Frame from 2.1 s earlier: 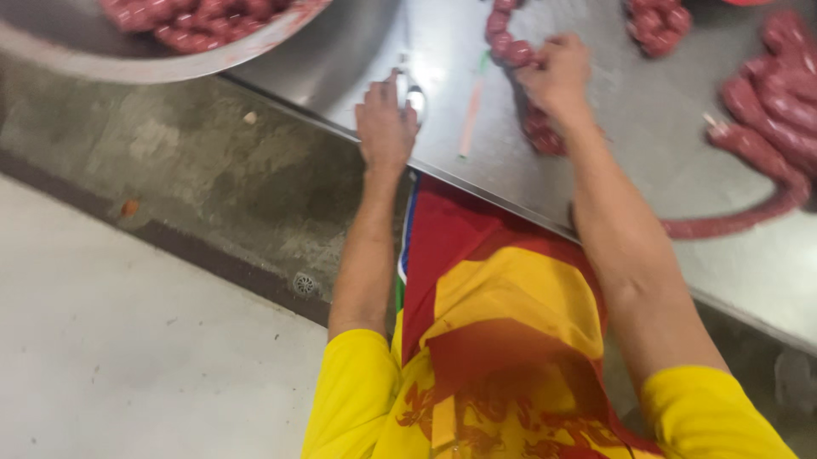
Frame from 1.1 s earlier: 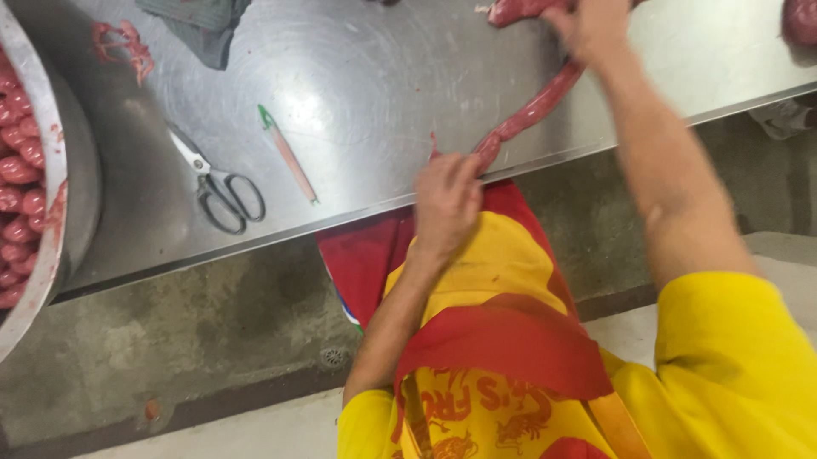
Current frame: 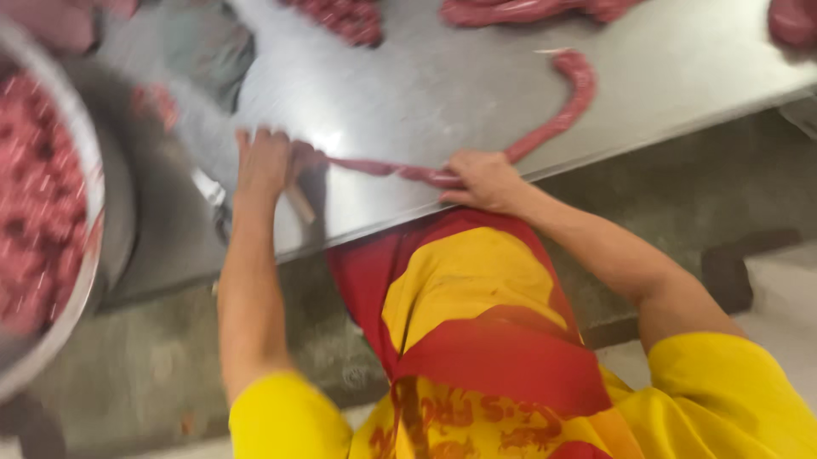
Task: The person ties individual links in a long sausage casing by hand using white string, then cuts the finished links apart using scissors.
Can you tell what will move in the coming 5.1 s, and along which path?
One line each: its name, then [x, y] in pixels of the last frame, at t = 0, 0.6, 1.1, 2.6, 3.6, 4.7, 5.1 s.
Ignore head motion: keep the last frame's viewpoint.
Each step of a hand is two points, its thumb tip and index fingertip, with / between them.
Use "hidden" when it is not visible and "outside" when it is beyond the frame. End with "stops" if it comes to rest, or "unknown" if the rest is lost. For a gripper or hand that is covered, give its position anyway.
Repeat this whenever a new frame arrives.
long red sausage: [440, 177] [462, 141] [462, 135] [505, 139] [518, 144] [531, 133] [530, 133]
green netting needle with string: [299, 200] [299, 200] [299, 200] [299, 200] [309, 161] [397, 229] [277, 243]
left hand: [315, 155]/[309, 147] [439, 118]/[440, 101] [292, 53]/[297, 51] [377, 178]/[366, 161] [329, 174]/[330, 171] [406, 233]/[405, 235] [292, 235]/[294, 232]
right hand: [443, 198]/[448, 168] [456, 140]/[466, 135] [512, 150]/[533, 128] [597, 94]/[634, 50] [355, 99]/[366, 116] [376, 160]/[383, 149] [370, 141]/[374, 136]

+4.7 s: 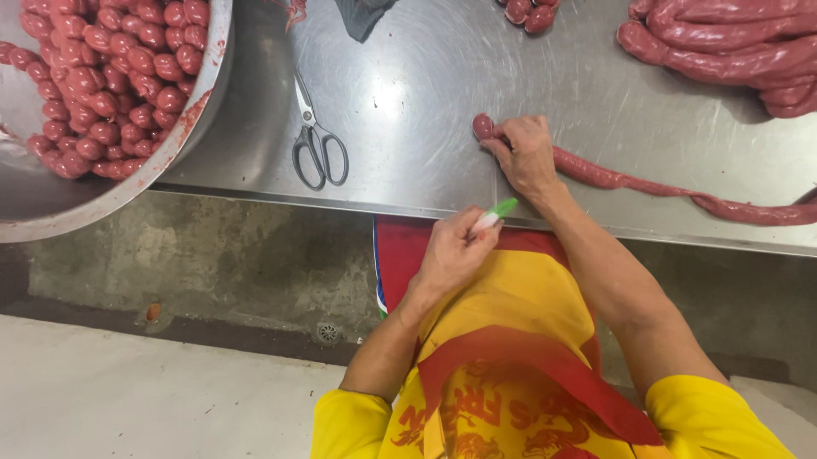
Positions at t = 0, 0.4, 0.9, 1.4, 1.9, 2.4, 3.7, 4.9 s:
long red sausage: [651, 187] [662, 188] [649, 185] [642, 175] [636, 173] [641, 200] [619, 180] [619, 175]
green netting needle with string: [489, 219] [393, 185] [643, 128] [486, 155] [439, 296] [339, 303] [491, 159] [477, 184]
left hand: [497, 227]/[492, 228] [409, 184]/[408, 181] [613, 138]/[620, 129] [470, 164]/[469, 136] [483, 269]/[480, 255] [401, 295]/[404, 274] [486, 164]/[485, 142] [465, 193]/[466, 170]
right hand: [484, 144]/[497, 138] [499, 125]/[504, 122] [501, 173]/[501, 147] [505, 173]/[500, 155] [488, 166]/[503, 156] [487, 172]/[492, 169] [488, 173]/[498, 153] [507, 168]/[518, 146]

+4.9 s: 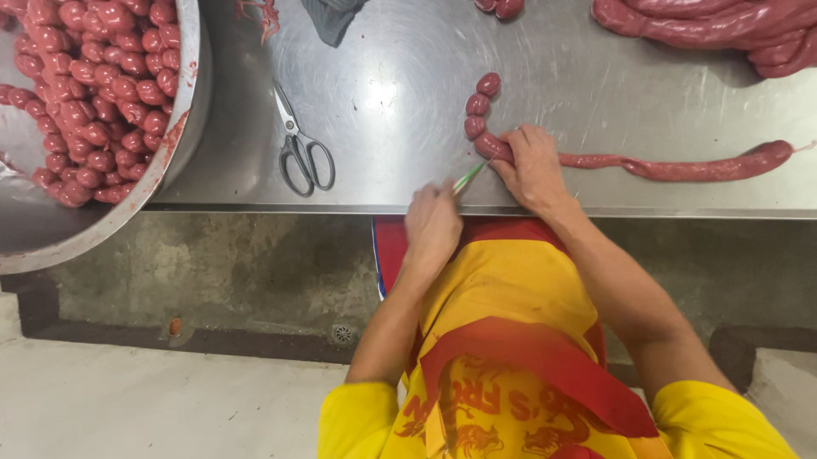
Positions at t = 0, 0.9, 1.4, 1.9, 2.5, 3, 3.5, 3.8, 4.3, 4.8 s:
long red sausage: [606, 161] [580, 159] [572, 158] [571, 158] [576, 167] [576, 167] [576, 167] [576, 167] [581, 171] [583, 169]
green netting needle with string: [462, 184] [472, 156] [477, 162] [496, 238] [385, 164] [385, 164] [385, 164] [385, 164] [464, 121] [472, 206]
left hand: [451, 193]/[450, 170] [464, 166]/[466, 150] [485, 177]/[493, 165] [497, 241]/[502, 237] [350, 215]/[338, 190] unknown
right hand: [490, 165]/[499, 142] [492, 170]/[488, 150] [472, 168]/[478, 159] [467, 169]/[474, 161] [583, 219]/[581, 214] [573, 285]/[572, 283] [578, 280]/[576, 279] [597, 277]/[598, 275] [476, 187]/[465, 126] [476, 227]/[451, 197]

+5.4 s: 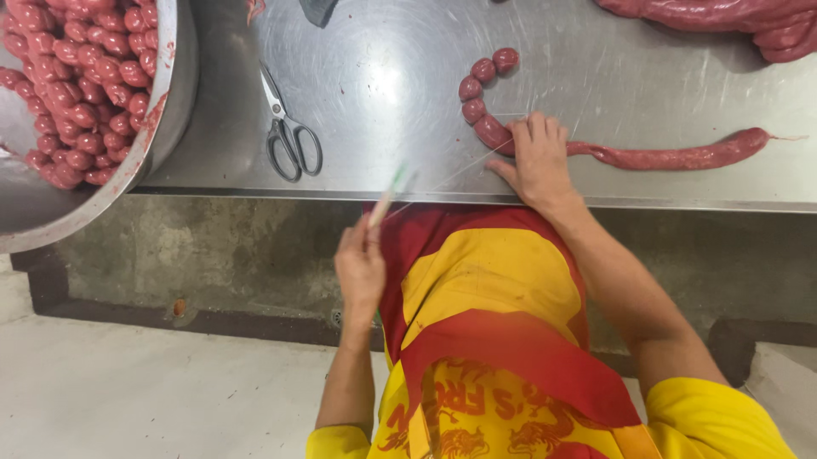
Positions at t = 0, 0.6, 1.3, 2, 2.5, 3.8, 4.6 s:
long red sausage: [577, 148] [561, 153] [568, 151] [568, 144] [572, 150] [556, 154] [570, 152]
green netting needle with string: [386, 203] [539, 72] [467, 112] [362, 302] [413, 186] [452, 123] [165, 317]
left hand: [373, 226]/[366, 211] [524, 85]/[521, 82] [473, 144]/[467, 111] [404, 315]/[420, 298] [407, 194]/[405, 174] [465, 129]/[461, 111] [234, 332]/[264, 293]
right hand: [489, 162]/[506, 129] [478, 174]/[488, 131] [498, 149]/[500, 130] [474, 146]/[483, 135] [511, 143]/[525, 118] [483, 160]/[502, 137] [494, 145]/[500, 140]

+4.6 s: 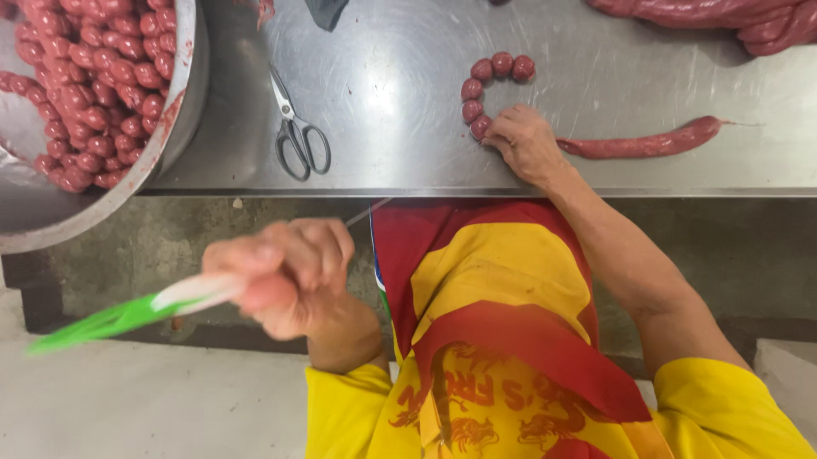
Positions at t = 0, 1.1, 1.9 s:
long red sausage: [559, 145] [558, 155] [564, 169]
green netting needle with string: [166, 303] [473, 117] [518, 130]
left hand: [235, 316]/[264, 278] [499, 129]/[499, 125] [510, 138]/[516, 109]
right hand: [485, 142]/[492, 137] [501, 142]/[500, 145] [508, 149]/[507, 137]

